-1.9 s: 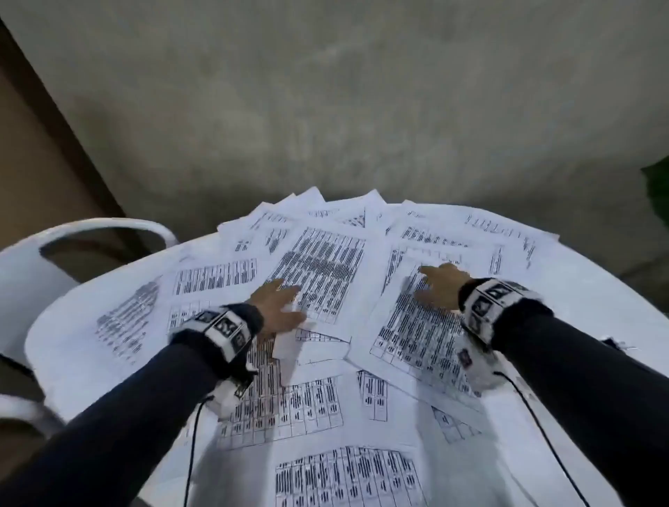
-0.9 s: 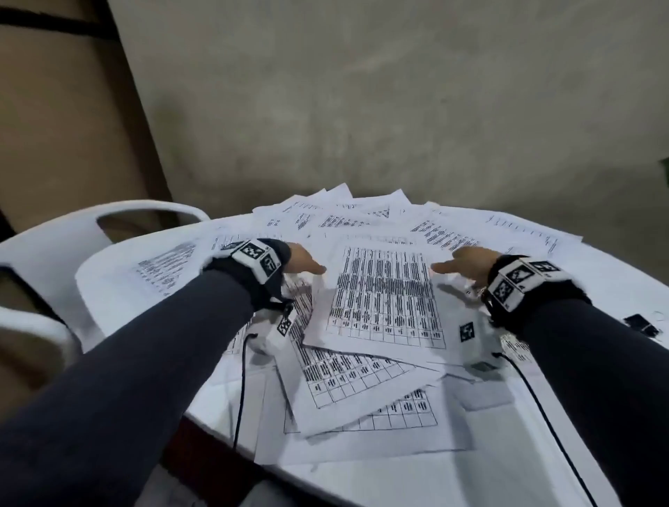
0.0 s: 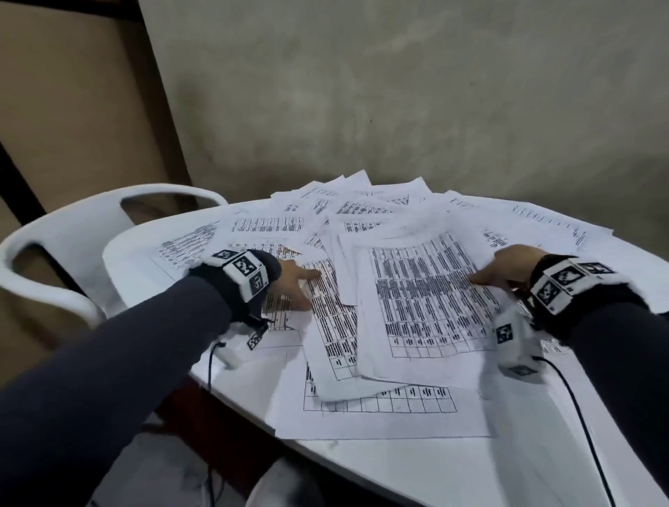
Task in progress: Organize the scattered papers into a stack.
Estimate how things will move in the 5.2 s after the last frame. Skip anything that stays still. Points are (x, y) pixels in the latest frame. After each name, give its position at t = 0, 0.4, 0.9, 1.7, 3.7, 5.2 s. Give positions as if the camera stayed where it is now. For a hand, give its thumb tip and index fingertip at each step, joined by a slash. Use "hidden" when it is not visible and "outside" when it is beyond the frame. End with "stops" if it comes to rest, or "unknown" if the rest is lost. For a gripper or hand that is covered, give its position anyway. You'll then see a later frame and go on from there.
stack of printed papers: (413, 301) (377, 301) (390, 287) (369, 305) stops
left hand: (314, 305)/(315, 269) (321, 293)/(312, 278) (311, 260)/(308, 267) (326, 282)/(316, 273) (308, 293)/(287, 285) (323, 266)/(303, 276)
right hand: (464, 278)/(497, 287) (422, 268)/(440, 267) (463, 263)/(473, 263) (440, 289)/(439, 265) (501, 283)/(520, 284) (411, 303)/(422, 269)

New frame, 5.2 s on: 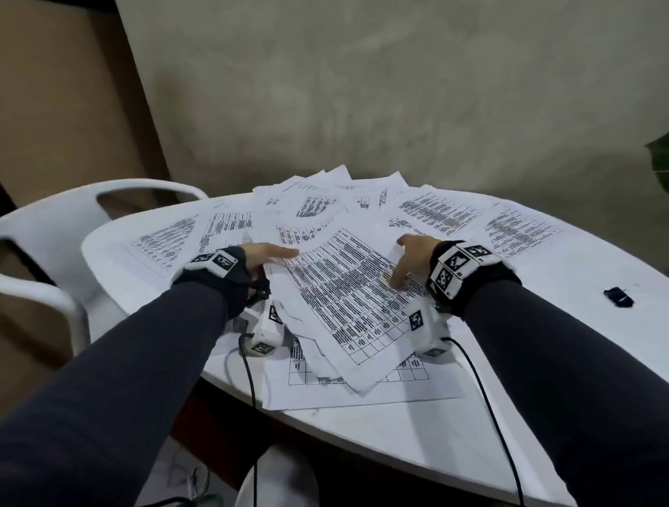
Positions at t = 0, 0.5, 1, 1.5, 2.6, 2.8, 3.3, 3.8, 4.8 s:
stack of printed papers: (347, 293) (325, 297) (345, 290) (352, 276) (306, 270) (318, 240) (361, 195) (358, 149) (304, 170)
left hand: (304, 253)/(286, 265) (261, 283)/(245, 286) (298, 256)/(289, 250) (245, 270)/(241, 251) (248, 251)/(255, 227) (246, 218)/(256, 217) (281, 203)/(282, 214) (290, 169)/(282, 151) (268, 185)/(259, 183)
right hand: (388, 286)/(398, 256) (407, 265)/(415, 266) (378, 271)/(403, 276) (394, 267)/(405, 267) (345, 267)/(352, 264) (366, 230)/(360, 225) (402, 193)/(413, 193) (398, 155)/(408, 170) (380, 245)/(401, 220)

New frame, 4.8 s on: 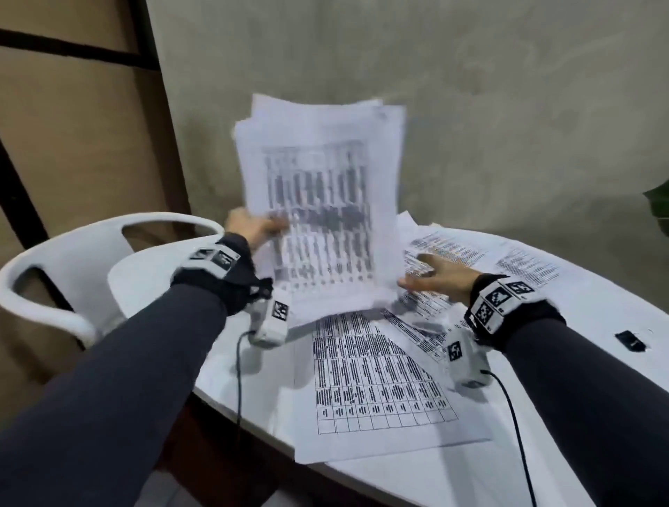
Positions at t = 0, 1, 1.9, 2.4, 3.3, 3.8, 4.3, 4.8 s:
stack of printed papers: (322, 212) (277, 316) (276, 325) (273, 330) (268, 339) (298, 323) (283, 263) (327, 269)
left hand: (289, 225)/(280, 224) (230, 318)/(211, 314) (232, 329)/(212, 331) unknown
right hand: (392, 284)/(412, 259) (414, 308)/(444, 305) (446, 356)/(470, 352) (403, 343)/(418, 346) (404, 248)/(412, 252) (343, 323)/(354, 307) (406, 272)/(412, 277) (443, 268)/(481, 266)

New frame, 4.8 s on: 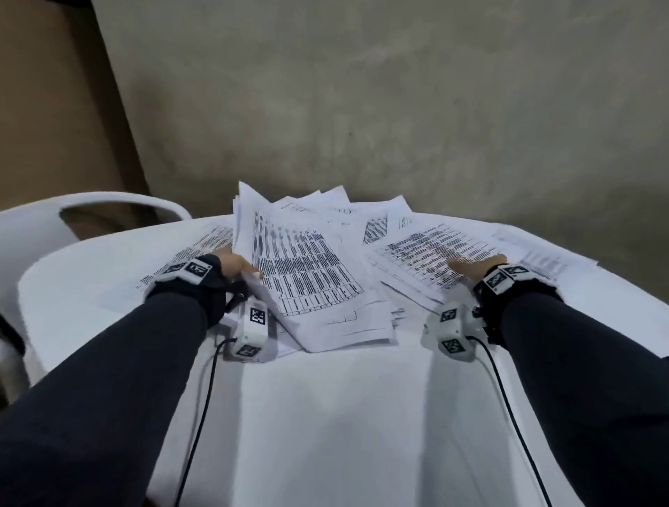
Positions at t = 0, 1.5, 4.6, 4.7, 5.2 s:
stack of printed papers: (305, 270) (318, 288) hidden hidden hidden
left hand: (257, 275)/(253, 278) (270, 295)/(263, 300) unknown
right hand: (446, 269)/(489, 265) (462, 270)/(469, 272) (283, 292)/(304, 293) (332, 267)/(341, 263) (332, 185)/(341, 185)

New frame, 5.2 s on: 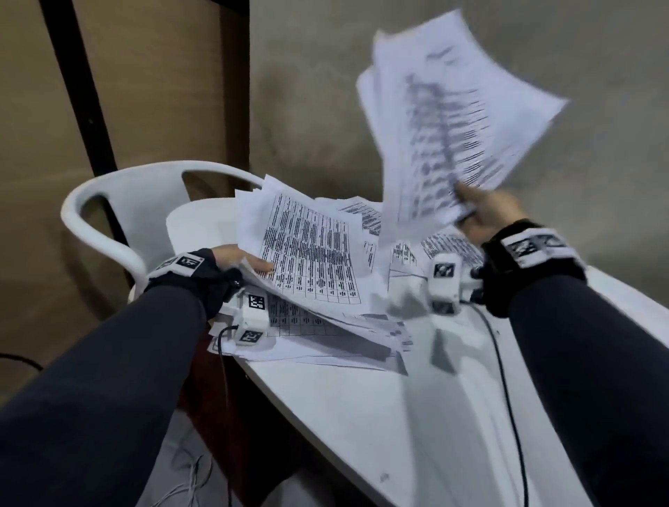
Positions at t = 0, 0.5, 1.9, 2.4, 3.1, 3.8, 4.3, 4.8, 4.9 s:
stack of printed papers: hidden (303, 269) (305, 250) (305, 249) (326, 273) (373, 283) (355, 281) (353, 256) (377, 242)
right hand: (440, 188)/(445, 190) (361, 234)/(372, 247) (381, 220)/(401, 245) (362, 244)/(379, 241) (464, 202)/(473, 191) (428, 294)/(438, 289) (414, 297)/(427, 309) (432, 282)/(443, 284) (446, 270)/(454, 272)

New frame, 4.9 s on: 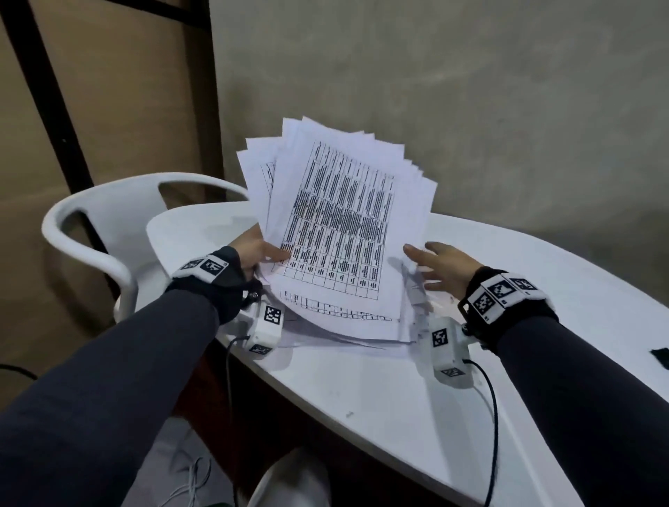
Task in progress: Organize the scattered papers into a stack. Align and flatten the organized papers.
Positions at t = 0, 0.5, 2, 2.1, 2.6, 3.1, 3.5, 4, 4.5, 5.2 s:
stack of printed papers: (340, 228) (449, 126) (422, 230) (423, 231) (419, 236) (412, 241) (406, 237) (426, 205) (408, 278) (448, 209)
left hand: (288, 261)/(293, 238) (373, 181)/(347, 156) (358, 78)/(364, 82) (346, 83)/(351, 89) (342, 81)/(350, 88) (349, 80)/(341, 65) (365, 55)/(346, 59) (352, 199)/(323, 195) (345, 253)/(344, 234) (394, 138)/(301, 55)
right hand: (399, 245)/(411, 250) (497, 186)/(522, 172) (553, 100)/(564, 100) (554, 95)/(580, 111) (554, 95)/(578, 110) (556, 116)/(554, 75) (402, 178)/(410, 145) (530, 186)/(532, 171) (502, 248)/(496, 231) (503, 177)/(524, 157)

